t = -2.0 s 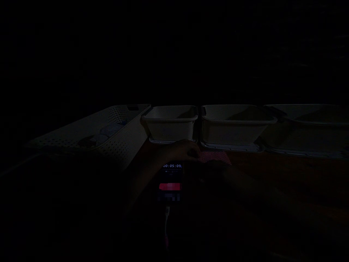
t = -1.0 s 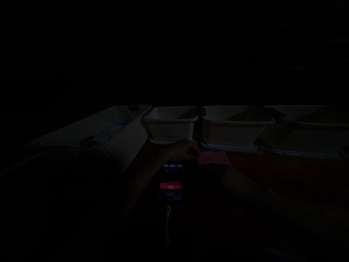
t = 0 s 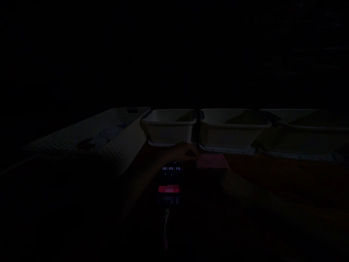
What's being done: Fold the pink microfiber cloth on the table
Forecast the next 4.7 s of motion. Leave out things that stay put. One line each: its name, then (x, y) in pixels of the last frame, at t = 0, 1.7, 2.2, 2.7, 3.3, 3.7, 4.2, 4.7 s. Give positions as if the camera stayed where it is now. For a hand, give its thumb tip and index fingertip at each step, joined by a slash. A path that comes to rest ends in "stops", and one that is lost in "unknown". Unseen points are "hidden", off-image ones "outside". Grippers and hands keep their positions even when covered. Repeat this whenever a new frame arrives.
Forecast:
left hand: (197, 160)/(199, 160) (195, 160)/(199, 159) (195, 161)/(200, 160) (195, 159)/(200, 160) (195, 160)/(200, 159) (195, 159)/(200, 159) (198, 164)/(203, 163) (196, 171)/(202, 166)

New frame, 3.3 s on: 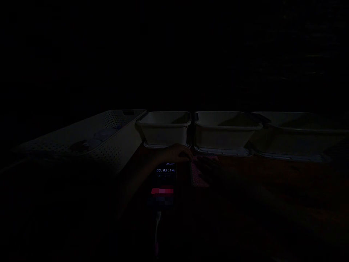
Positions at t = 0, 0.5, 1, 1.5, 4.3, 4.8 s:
left hand: (190, 161)/(194, 161) (190, 161)/(194, 161) (191, 165)/(196, 165) (190, 172)/(196, 168) (188, 164)/(192, 159) (188, 164)/(193, 159)

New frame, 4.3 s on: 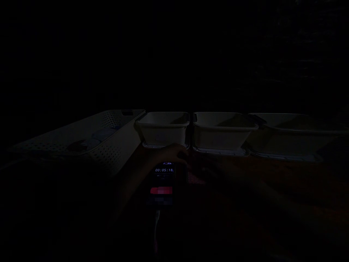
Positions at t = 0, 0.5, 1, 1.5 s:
right hand: (203, 172)/(195, 157) (198, 181)/(191, 162) (204, 175)/(199, 161) (196, 184)/(187, 163)

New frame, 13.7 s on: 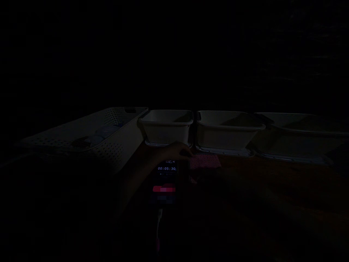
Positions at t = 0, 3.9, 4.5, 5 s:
pink microfiber cloth: (204, 167) (204, 172) (200, 176) (201, 177)

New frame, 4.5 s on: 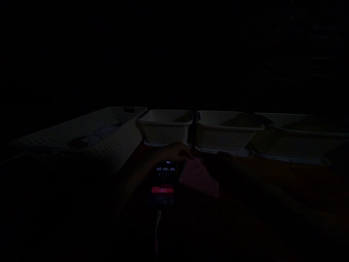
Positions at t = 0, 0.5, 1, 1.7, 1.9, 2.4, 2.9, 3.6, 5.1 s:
pink microfiber cloth: (200, 177) (200, 178) (205, 167) (209, 147) (209, 148) (205, 152) (209, 148) (209, 161) (200, 167)
left hand: (189, 161)/(193, 160) (190, 162)/(195, 155) (193, 154)/(196, 148) (193, 145)/(194, 138) (196, 147)/(196, 141) (196, 145)/(196, 145) (197, 143)/(196, 142) (195, 158)/(198, 157) (191, 160)/(191, 160)

